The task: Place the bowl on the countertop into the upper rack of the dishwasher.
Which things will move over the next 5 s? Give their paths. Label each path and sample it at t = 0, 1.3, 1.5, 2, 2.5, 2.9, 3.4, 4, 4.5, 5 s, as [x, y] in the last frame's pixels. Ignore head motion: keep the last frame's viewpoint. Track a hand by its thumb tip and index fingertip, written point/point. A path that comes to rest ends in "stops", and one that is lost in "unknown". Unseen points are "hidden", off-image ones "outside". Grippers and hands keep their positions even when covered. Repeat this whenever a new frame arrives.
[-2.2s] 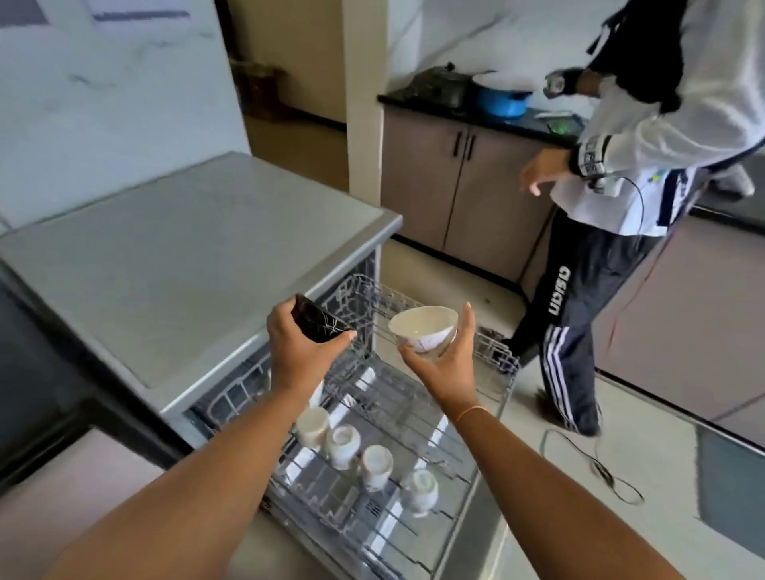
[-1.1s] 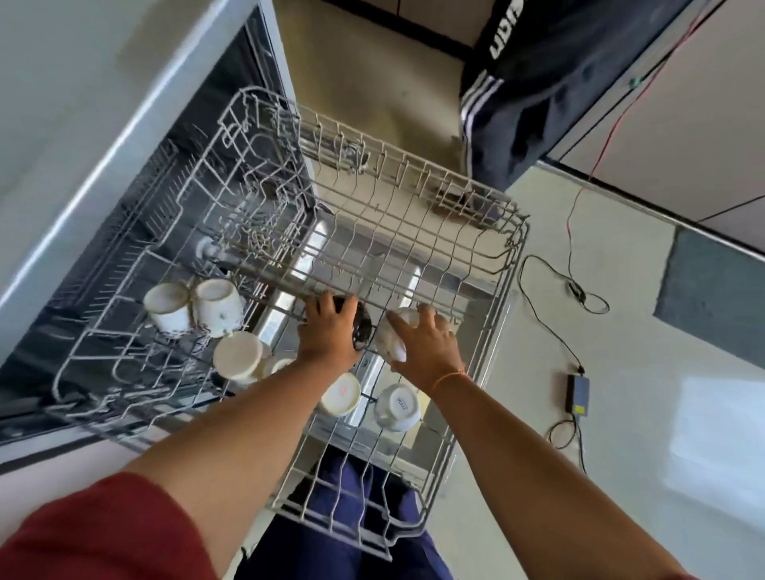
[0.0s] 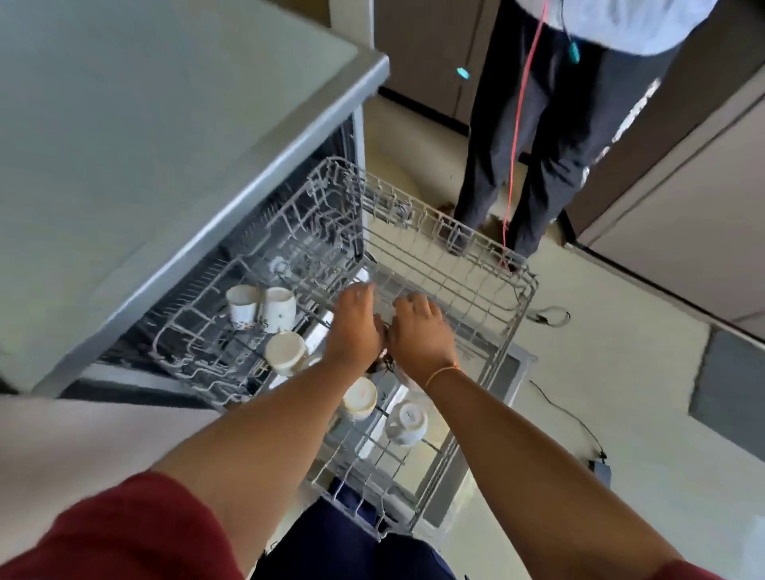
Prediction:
pale grey bowl: hidden outside outside outside outside outside [82, 488] [307, 321] [368, 261] [394, 283]
light blue bowl: hidden outside outside outside outside outside [167, 461] [410, 321] [449, 285] [440, 316]
left hand: [371, 315]/[369, 286] outside outside outside outside outside [177, 488]/[57, 435] [340, 343]/[270, 294] [389, 291]/[357, 235] [394, 308]/[395, 257]
right hand: [392, 317]/[398, 303] outside outside outside outside outside [170, 472]/[264, 364] [388, 339]/[447, 293] [425, 291]/[472, 265] [426, 331]/[450, 291]

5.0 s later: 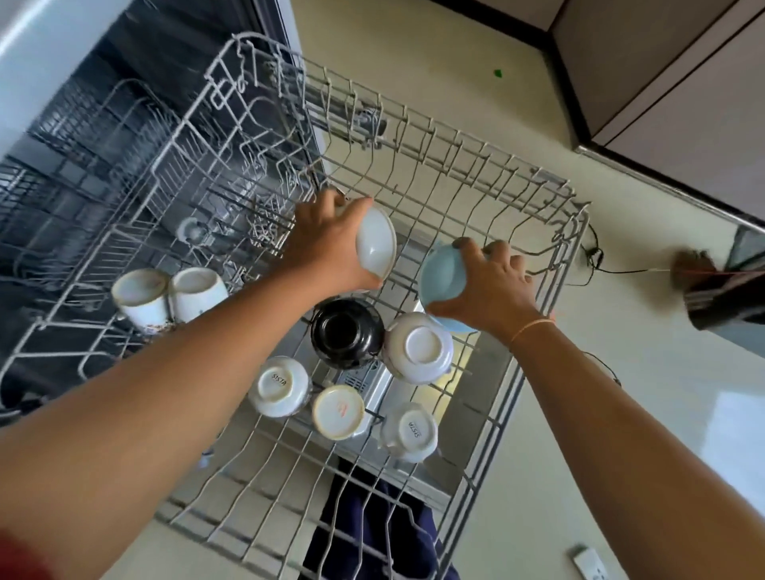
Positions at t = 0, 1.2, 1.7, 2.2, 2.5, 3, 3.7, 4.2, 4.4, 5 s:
pale grey bowl: [371, 243] [363, 263] stops
light blue bowl: [445, 285] [471, 304] stops
left hand: [375, 280]/[368, 200] [131, 283]/[132, 231] unknown
right hand: [427, 309]/[457, 243] [68, 329]/[110, 268] unknown

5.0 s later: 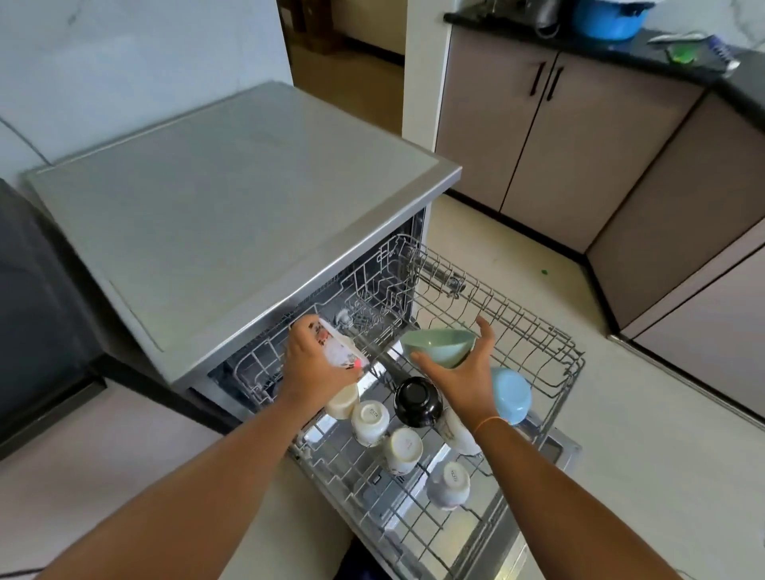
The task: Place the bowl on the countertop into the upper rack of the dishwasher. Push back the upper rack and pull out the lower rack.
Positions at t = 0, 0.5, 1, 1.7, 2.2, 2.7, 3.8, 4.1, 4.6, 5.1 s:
white floral bowl: [338, 346] [365, 298] [378, 291] [378, 292] [398, 309] stops
light green bowl: [438, 347] [405, 306] [387, 310] [395, 317] [428, 330] stops
upper dishwasher rack: [406, 383] [406, 383] [406, 383] [406, 383] [406, 383] [406, 383] [406, 383] [406, 383] [343, 316] [295, 280]
left hand: [358, 373]/[317, 314] [368, 319]/[359, 281] [371, 307]/[375, 279] [367, 315]/[383, 286] [387, 341]/[388, 309] [457, 434]/[445, 407] [493, 473]/[488, 477] [445, 435]/[441, 439] [386, 386]/[383, 390] [320, 326]/[313, 327]
right hand: [410, 360]/[472, 314] [392, 328]/[414, 283] [394, 334]/[382, 295] [394, 340]/[388, 304] [436, 354]/[428, 336] [490, 424]/[475, 411] [507, 457]/[506, 460] [462, 421]/[462, 420] [398, 365]/[401, 366] [330, 311]/[332, 312]

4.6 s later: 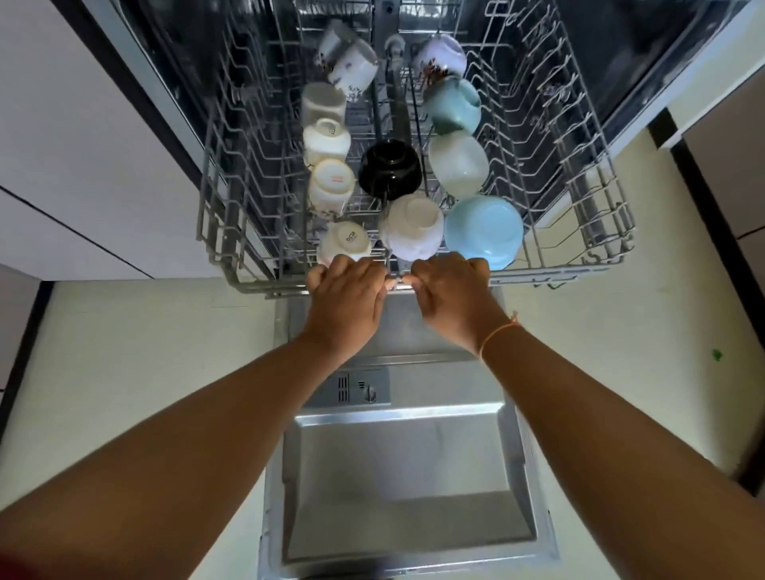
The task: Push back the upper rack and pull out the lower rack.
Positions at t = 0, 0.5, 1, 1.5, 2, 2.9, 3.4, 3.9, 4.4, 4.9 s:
upper dishwasher rack: [400, 149] [385, 71] [379, 63] [412, 105] stops
lower dishwasher rack: [386, 215] [386, 215] [386, 215] [386, 215] [390, 216] [394, 268] [405, 372] [410, 409] [408, 456] [408, 456]
left hand: [377, 283]/[372, 286] [368, 149]/[362, 149] [367, 147]/[365, 138] [385, 243]/[386, 217] [392, 242]/[388, 219] [403, 339]/[396, 321] [409, 463]/[404, 459] [418, 508]/[412, 494] [426, 490]/[401, 446] unknown
right hand: [415, 273]/[421, 279] [395, 139]/[399, 150] [393, 139]/[397, 139] [417, 245]/[416, 210] [413, 249]/[414, 222] [417, 342]/[416, 316] [437, 473]/[421, 450] [438, 511]/[426, 480] [445, 507]/[442, 449] unknown

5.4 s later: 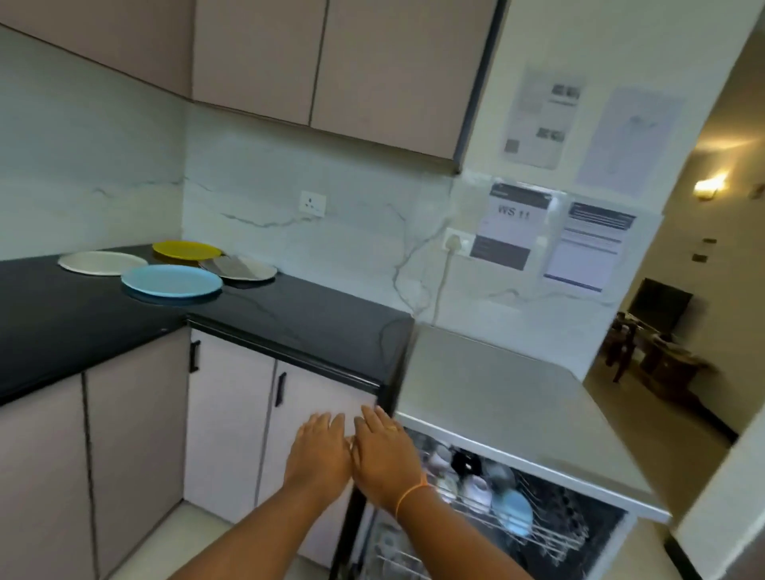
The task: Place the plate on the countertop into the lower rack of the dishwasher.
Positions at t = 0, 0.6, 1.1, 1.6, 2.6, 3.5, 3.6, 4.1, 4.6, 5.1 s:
large light blue plate: [171, 281] [171, 281] [171, 281] [171, 281] [180, 269] [232, 256] [232, 260] [223, 323] [256, 439] outside
grey patterned plate: [239, 268] [239, 268] [239, 268] [239, 268] [253, 261] [271, 264] [269, 270] [261, 339] [302, 458] outside
left hand: [350, 427]/[341, 399] [187, 325]/[181, 308] [195, 282]/[188, 271] [196, 289]/[192, 279] [200, 275]/[198, 280] [242, 231]/[234, 237] [244, 235]/[235, 241] [248, 300]/[232, 303] [295, 407]/[292, 415] [394, 559]/[384, 569]
right hand: [353, 434]/[354, 409] [193, 327]/[207, 316] [235, 279]/[240, 275] [247, 272]/[248, 278] [263, 265]/[270, 266] [287, 254]/[290, 251] [286, 259]/[289, 257] [286, 341]/[294, 338] [337, 472]/[347, 471] outside

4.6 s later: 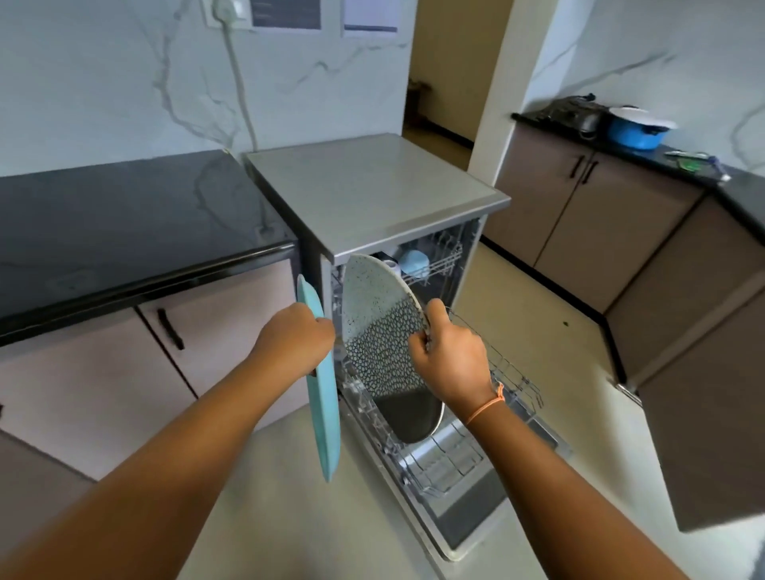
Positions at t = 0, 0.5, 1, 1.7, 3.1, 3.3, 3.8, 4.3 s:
large light blue plate: [320, 377] [504, 387] [534, 341] [505, 316] [468, 311] stops
grey patterned plate: [388, 347] [553, 372] [583, 332] [535, 291] [478, 290] [477, 291] [473, 297] [470, 312]
left hand: [323, 318]/[317, 328] [498, 339]/[491, 350] [528, 313]/[522, 320] [499, 304]/[497, 312] [467, 309]/[468, 313] stops
right hand: [418, 330]/[426, 321] [576, 361]/[583, 356] [599, 329]/[605, 325] [544, 289]/[550, 287] [487, 290]/[490, 289] [486, 291]/[488, 289] [482, 297]/[484, 295] [480, 315]/[481, 310]

